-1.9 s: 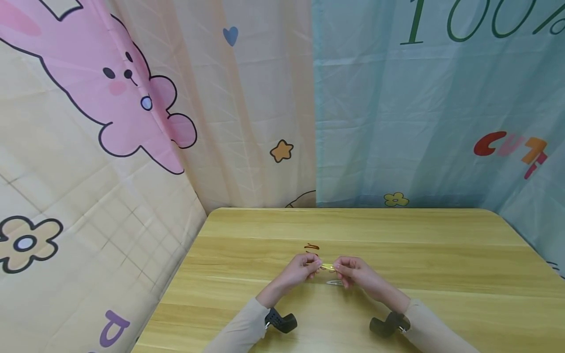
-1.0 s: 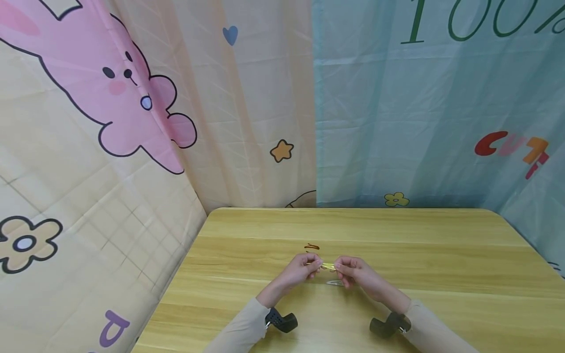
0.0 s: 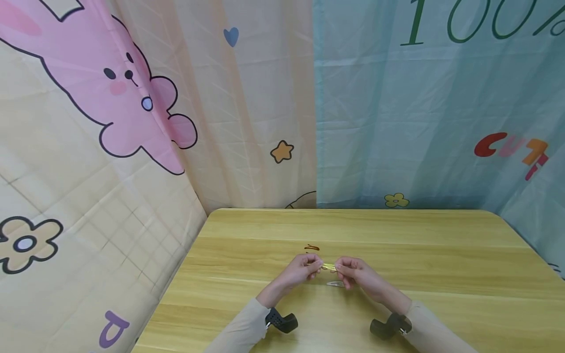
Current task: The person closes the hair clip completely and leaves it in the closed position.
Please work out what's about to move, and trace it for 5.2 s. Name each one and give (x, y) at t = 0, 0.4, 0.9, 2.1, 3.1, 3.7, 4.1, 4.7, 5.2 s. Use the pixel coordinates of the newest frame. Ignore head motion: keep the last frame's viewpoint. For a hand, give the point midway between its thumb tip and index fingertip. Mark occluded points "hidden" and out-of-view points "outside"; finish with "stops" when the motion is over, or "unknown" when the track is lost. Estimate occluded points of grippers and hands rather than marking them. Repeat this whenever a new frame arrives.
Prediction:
yellow snap hair clip: (328, 267) (328, 267) (329, 266) (327, 267) (329, 267) (332, 271) (334, 274) stops
left hand: (321, 268) (321, 269) (321, 268) (320, 269) (314, 265) stops

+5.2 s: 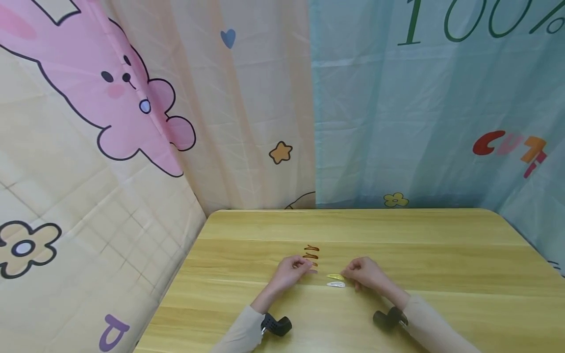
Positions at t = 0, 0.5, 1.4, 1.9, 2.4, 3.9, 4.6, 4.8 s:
pink snap hair clip: (312, 272) (312, 272) (310, 271) (310, 271) (310, 266) (323, 254) (327, 257) (327, 258)
left hand: (310, 267) (302, 268) (300, 275) (301, 275) (302, 269) (313, 256) (317, 261) (318, 261)
right hand: (343, 277) (343, 274) (343, 273) (343, 273) (342, 272) (339, 255) (334, 260) (333, 261)

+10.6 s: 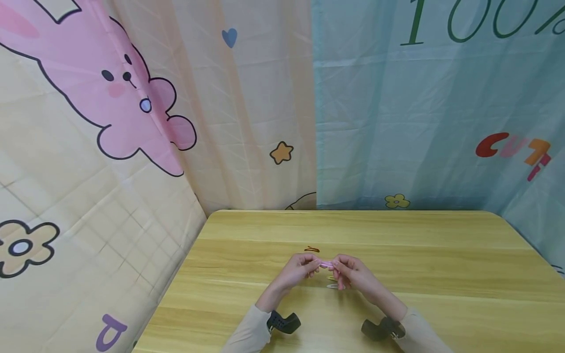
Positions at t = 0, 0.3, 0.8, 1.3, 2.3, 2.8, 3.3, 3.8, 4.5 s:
left hand: (319, 267) (319, 266) (319, 266) (320, 267) (319, 266) (320, 266) (319, 266) (318, 264) (303, 259)

